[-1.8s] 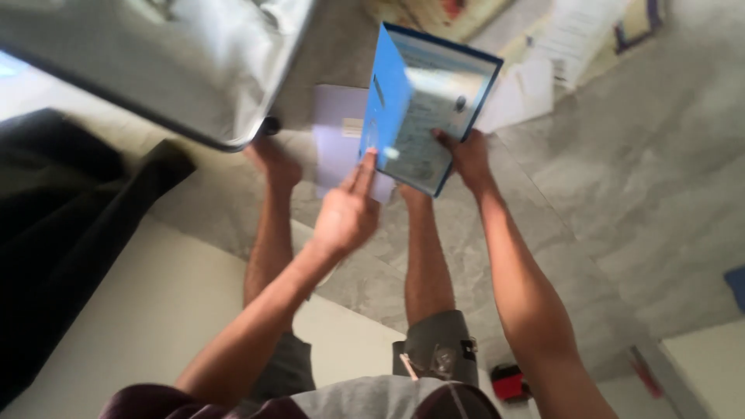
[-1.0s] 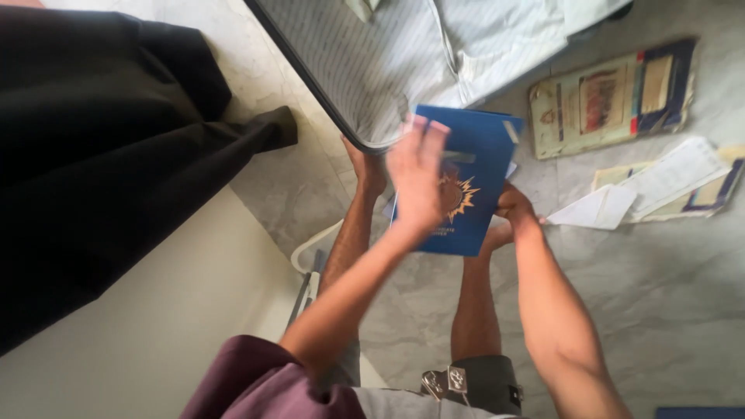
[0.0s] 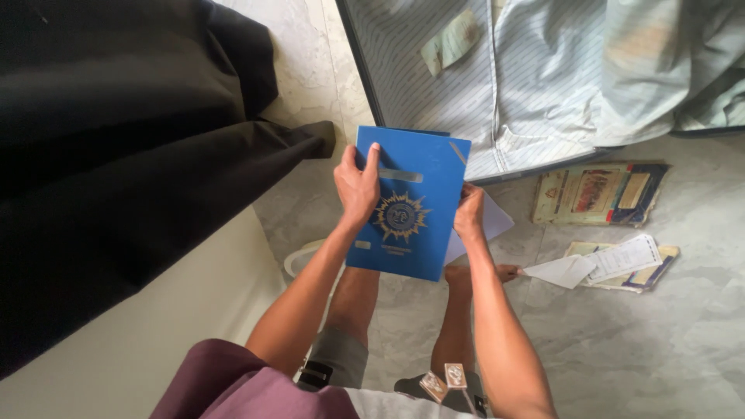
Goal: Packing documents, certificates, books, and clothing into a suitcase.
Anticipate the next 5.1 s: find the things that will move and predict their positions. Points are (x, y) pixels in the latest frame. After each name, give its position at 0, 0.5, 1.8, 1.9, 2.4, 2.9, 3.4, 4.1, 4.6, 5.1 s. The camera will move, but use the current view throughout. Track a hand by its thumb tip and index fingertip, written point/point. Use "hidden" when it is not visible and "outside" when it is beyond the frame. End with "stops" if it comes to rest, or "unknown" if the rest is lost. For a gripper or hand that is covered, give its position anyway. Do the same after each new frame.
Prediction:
blue certificate folder: (407, 204) (408, 193) (385, 144) (383, 142) (375, 163) (405, 180) (419, 183) (445, 203) (471, 214) (528, 252)
small pale green paper: (449, 43) (449, 43) (449, 43) (449, 43) (447, 94) (469, 171) (485, 166) hidden hidden hidden
left hand: (375, 144)/(365, 156) (366, 128)/(361, 148) (329, 99)/(340, 122) (329, 99)/(337, 118) (345, 133)/(341, 118) (371, 146)/(363, 123) (406, 156)/(369, 118) (432, 167)/(407, 119) (472, 178)/(457, 143) (540, 237)/(542, 201)
right hand: (442, 186)/(442, 191) (431, 179)/(442, 159) (433, 113)/(436, 116) (441, 97)/(442, 93) (459, 78)/(461, 66) (469, 165)/(474, 161) (489, 173)/(485, 172) (495, 195)/(506, 187) (518, 226)/(506, 209) (535, 263)/(540, 251)

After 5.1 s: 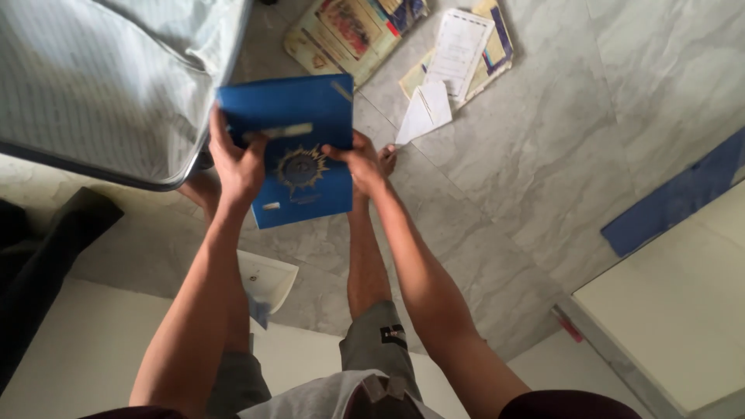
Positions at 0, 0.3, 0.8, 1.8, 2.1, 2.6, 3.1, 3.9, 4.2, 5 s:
blue certificate folder: (293, 149) (336, 151) (323, 156) (302, 182) (303, 165) (308, 161) (280, 165) outside outside outside
lavender document folder: (261, 206) (261, 206) (261, 206) (261, 206) (261, 206) (295, 201) (239, 277) outside outside outside
left hand: (265, 132)/(224, 100) (324, 158)/(318, 147) (311, 147)/(300, 139) (291, 188)/(265, 177) (282, 169)/(251, 161) (290, 166)/(275, 161) (244, 180)/(247, 164) outside outside (72, 27)/outside
right hand: (324, 148)/(325, 133) (368, 150)/(369, 133) (350, 164)/(355, 155) (317, 189)/(328, 178) (315, 172)/(330, 166) (328, 162)/(328, 165) (324, 185)/(322, 156) (177, 24)/outside outside outside

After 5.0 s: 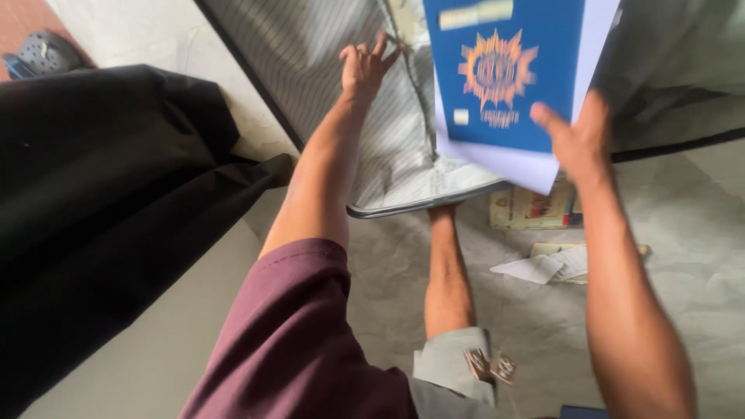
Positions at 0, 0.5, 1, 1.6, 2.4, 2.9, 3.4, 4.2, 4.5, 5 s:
blue certificate folder: (503, 58) outside (389, 27) hidden hidden hidden hidden hidden hidden hidden
lavender document folder: (512, 163) (491, 79) (413, 85) hidden hidden hidden hidden hidden hidden hidden
worn purple and cream notebook: (533, 206) (533, 206) (533, 206) (533, 206) (533, 206) (524, 191) (587, 290) (571, 204) (547, 189) (562, 192)
grey striped suitcase lining: (320, 70) (339, 57) (279, 16) (309, 31) (362, 75) stops
left hand: (375, 69)/(392, 47) (401, 44)/(408, 20) (336, 106)/(331, 107) (363, 103)/(393, 68) (463, 220)/(489, 202) (494, 166)/(504, 137) (553, 236)/(548, 236) (571, 161)/(572, 138) (547, 164)/(550, 144) (541, 189)/(541, 173)
right hand: (531, 111)/(548, 94) (520, 15)/outside (420, 49)/(426, 29) (413, 85)/(440, 56) (494, 204)/(504, 207) (517, 191)/(516, 183) (558, 290)/(576, 281) (539, 200)/(541, 197) (533, 190)/(539, 190) (553, 197)/(560, 193)

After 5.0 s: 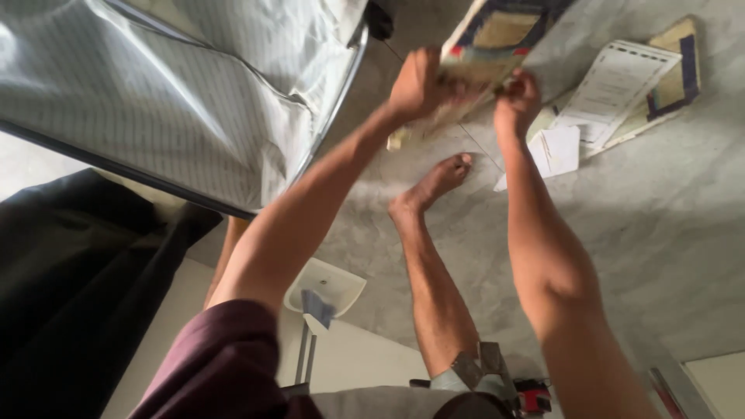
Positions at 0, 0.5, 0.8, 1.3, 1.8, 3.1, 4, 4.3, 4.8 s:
worn purple and cream notebook: (477, 64) (362, 112) (353, 116) (218, 143) (106, 165) (563, 144) (653, 125) stops
second worn purple and cream notebook: (652, 93) (652, 93) (652, 93) (652, 93) (652, 93) (652, 93) (643, 114) (614, 121) (679, 134)
white printed sheet: (615, 93) (615, 93) (615, 93) (615, 93) (615, 93) (615, 93) (558, 93) (492, 106) (501, 92)
white envelope: (554, 151) (554, 151) (554, 151) (554, 151) (554, 151) (554, 151) (554, 151) (554, 151) (522, 133)
left hand: (458, 80)/(446, 59) (366, 144)/(360, 122) (359, 155)/(354, 133) (271, 165)/(273, 150) (195, 187)/(195, 176) (472, 141)/(470, 135) (546, 114)/(529, 106) (469, 121)/(461, 107) (483, 111)/(471, 111)
right hand: (498, 78)/(510, 66) (458, 51)/(464, 36) (476, 45)/(480, 39) (470, 63)/(477, 51) outside (599, 119)/(628, 116) (580, 129)/(609, 127) (594, 138)/(620, 158) (560, 142)/(594, 106)

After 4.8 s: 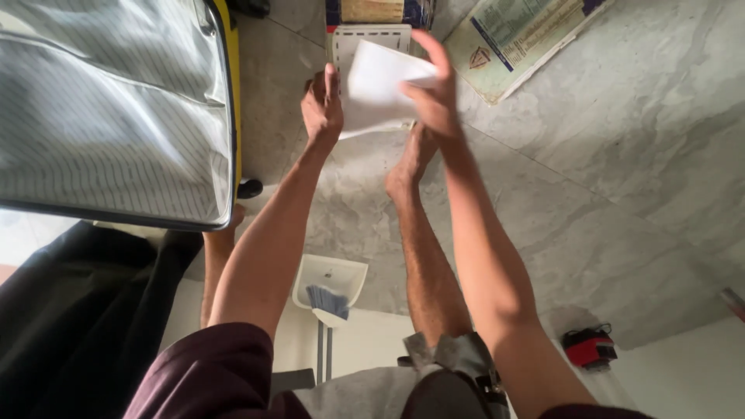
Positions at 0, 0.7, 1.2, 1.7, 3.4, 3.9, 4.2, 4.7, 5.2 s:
second worn purple and cream notebook: (524, 33) (502, 42) (368, 46) (356, 56) (276, 54) stops
white printed sheet: (355, 47) (371, 104) hidden hidden hidden hidden hidden hidden hidden
white envelope: (387, 84) (379, 67) hidden hidden hidden hidden hidden hidden hidden
grey striped suitcase lining: (105, 145) (105, 145) (105, 145) (105, 145) (175, 125) (146, 132) (135, 133) (203, 153) (131, 131)
left hand: (339, 73)/(336, 77) (341, 76)/(324, 52) (356, 83)/(354, 71) (338, 86)/(317, 58) (156, 60)/(157, 57) (115, 131)/(122, 135) (93, 108)/(98, 109) (76, 146)/(65, 146) (146, 97)/(133, 74)
right hand: (410, 82)/(424, 31) (491, 51)/(524, 47) (340, 145)/(346, 117) (480, 42)/(506, 54) (187, 87)/(182, 82) (80, 109)/(91, 109) (164, 98)/(169, 98) (151, 133)/(159, 135) (329, 32)/(345, 13)

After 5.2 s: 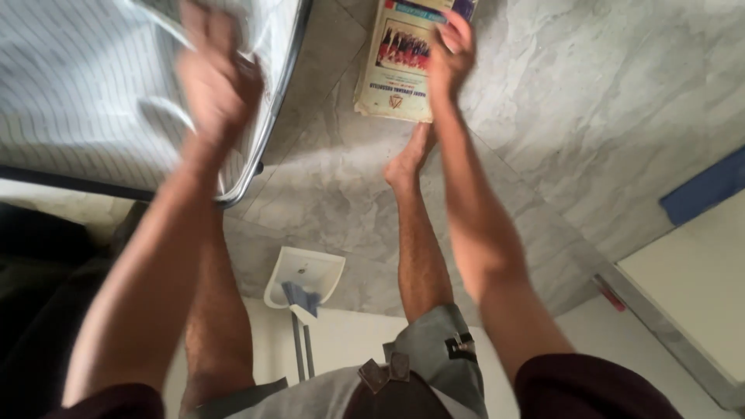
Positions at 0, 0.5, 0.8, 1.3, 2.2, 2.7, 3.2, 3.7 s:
second worn purple and cream notebook: (407, 49) (388, 45) (390, 84) (215, 74) (239, 72) (47, 31) outside outside
grey striped suitcase lining: (128, 99) (93, 88) stops
grey suitcase divider flap: hidden hidden hidden hidden outside outside (57, 3) (39, 90)
left hand: (237, 56)/(234, 27) (352, 96)/(327, 62) (339, 123)/(347, 83) (216, 154)/(213, 114) (185, 105)/(222, 101) (43, 103)/(78, 80) outside (29, 195)/(38, 179)
right hand: (428, 27)/(446, 13) (384, 80)/(384, 74) (401, 146)/(395, 112) (288, 140)/(268, 76) (282, 136)/(281, 66) (95, 32)/(110, 0) outside (189, 133)/(189, 112)

